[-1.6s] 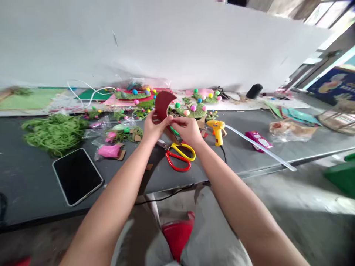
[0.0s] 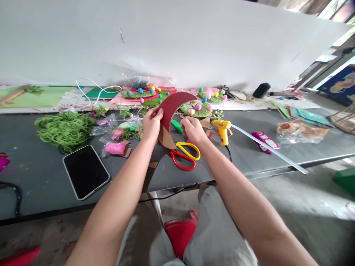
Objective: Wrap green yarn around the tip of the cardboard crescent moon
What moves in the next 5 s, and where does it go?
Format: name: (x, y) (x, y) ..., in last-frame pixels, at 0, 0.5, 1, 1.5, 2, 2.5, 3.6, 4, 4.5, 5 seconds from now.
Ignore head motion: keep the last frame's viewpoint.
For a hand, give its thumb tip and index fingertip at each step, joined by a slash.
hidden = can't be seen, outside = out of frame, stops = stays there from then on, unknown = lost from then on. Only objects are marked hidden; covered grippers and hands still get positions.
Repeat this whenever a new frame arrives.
cardboard crescent moon with one dark red side: (168, 113) (170, 116) (173, 116) (174, 115) (160, 109) (165, 114) (177, 113) (169, 112) (140, 110) (121, 108)
scissors with red and yellow handles: (184, 154) (184, 154) (184, 154) (184, 154) (184, 154) (184, 154) (184, 154) (184, 154) (179, 151) (186, 141)
left hand: (163, 110)/(163, 108) (166, 111)/(166, 110) (168, 113)/(167, 109) (167, 112)/(167, 109) (154, 107)/(153, 106) (162, 111)/(162, 111) (166, 111)/(166, 108) (175, 112)/(171, 108) (130, 96)/(147, 103) (114, 94)/(133, 98)
right hand: (182, 121)/(184, 129) (174, 123)/(173, 127) (175, 127)/(178, 131) (175, 125)/(180, 130) (180, 123)/(182, 127) (170, 126)/(170, 119) (180, 116)/(183, 124) (172, 131)/(168, 124) (184, 159)/(185, 151) (190, 149)/(194, 145)

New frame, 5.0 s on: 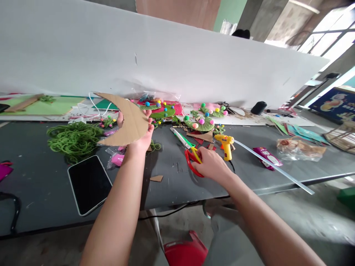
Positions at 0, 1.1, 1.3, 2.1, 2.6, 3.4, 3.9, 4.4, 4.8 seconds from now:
cardboard crescent moon with one dark red side: (134, 122) (172, 134) (180, 139) (191, 138) (196, 144) (179, 152) (172, 158) stops
scissors with red and yellow handles: (191, 154) (194, 145) (196, 137) stops
small tangle of green yarn: (154, 146) (154, 146) (154, 146) (154, 146) (154, 146) (154, 146) (154, 146) (149, 146) (160, 132)
left hand: (129, 109)/(146, 113) (167, 121)/(176, 125) (181, 126)/(180, 129) (160, 118)/(166, 121) (161, 116)/(164, 121) (178, 132)/(178, 137) (176, 144)/(179, 144) (149, 146)/(151, 137) (163, 128)/(163, 127)
right hand: (196, 163)/(199, 159) (189, 132)/(187, 140) (186, 140)/(185, 141) (204, 137)/(204, 136) (212, 143)/(210, 139) (193, 153)/(197, 149) (181, 155)/(180, 151) (179, 146)/(176, 146) (168, 151)/(169, 143)

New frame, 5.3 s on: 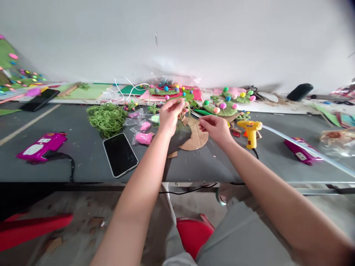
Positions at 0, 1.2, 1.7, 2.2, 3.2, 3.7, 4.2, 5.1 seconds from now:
large bundle of green yarn: (107, 118) (105, 114) (71, 75) (161, 89) (184, 107) (183, 105) (179, 102) (165, 100)
small tangle of green yarn: (183, 118) hidden hidden hidden (132, 123) stops
left hand: (185, 104)/(185, 101) (103, 112)/(107, 93) (112, 89)/(101, 96) (157, 85)/(160, 71) (190, 105)/(186, 104) (185, 104)/(183, 103) (175, 102)/(178, 102) (151, 104)/(167, 96)
right hand: (199, 120)/(200, 122) (188, 123)/(185, 119) (186, 124)/(183, 122) (193, 106)/(188, 107) (216, 109)/(215, 108) (219, 113)/(220, 111) (204, 119)/(204, 122) (214, 107)/(217, 117)

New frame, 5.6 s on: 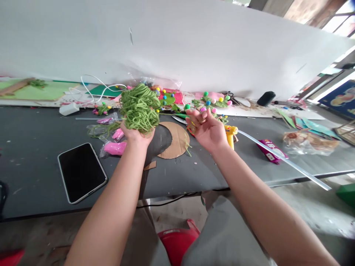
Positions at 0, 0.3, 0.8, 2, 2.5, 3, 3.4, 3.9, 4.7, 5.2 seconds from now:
large bundle of green yarn: (140, 108) (140, 110) (144, 110) hidden (138, 110) (136, 109) (127, 106) (143, 102) (155, 106) (166, 109)
left hand: (123, 112)/(136, 102) (122, 110)/(136, 102) (127, 111)/(140, 110) unknown
right hand: (208, 105)/(206, 119) (178, 134)/(186, 136) (196, 109)/(197, 122) (178, 139)/(191, 147) (194, 111)/(197, 130) (186, 133)/(199, 141) (203, 136)/(211, 137) (182, 128)/(192, 132) (180, 130)/(181, 127) (180, 127)/(181, 131)

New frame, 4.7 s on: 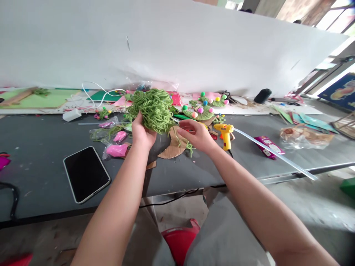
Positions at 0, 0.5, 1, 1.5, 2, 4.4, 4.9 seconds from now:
large bundle of green yarn: (153, 109) (163, 112) (151, 111) (135, 109) (137, 111) hidden (135, 112)
left hand: (142, 108)/(149, 107) (162, 112)/(160, 107) (160, 118)/(141, 109) (147, 113)/(124, 108) (145, 116)/(125, 112) unknown
right hand: (177, 130)/(178, 127) (177, 128)/(179, 132) (212, 107)/(208, 115) (186, 133)/(197, 132) (209, 106)/(206, 122) (195, 112)/(196, 131) (182, 146)/(194, 152)

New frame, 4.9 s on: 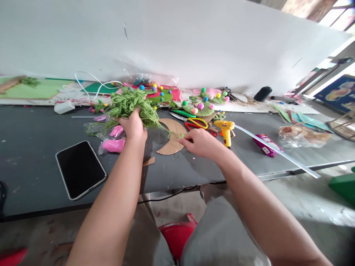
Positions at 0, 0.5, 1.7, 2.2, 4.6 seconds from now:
large bundle of green yarn: (133, 106) (131, 105) (135, 106) (154, 108) (152, 111)
left hand: (138, 108)/(119, 106) (135, 104)/(128, 98) (140, 106)/(128, 103) (157, 109)/(150, 103) (153, 108)/(149, 107)
right hand: (182, 141)/(195, 149) (192, 116)/(194, 131) (181, 140)/(190, 155) (204, 101)/(197, 110) (201, 107)/(189, 119)

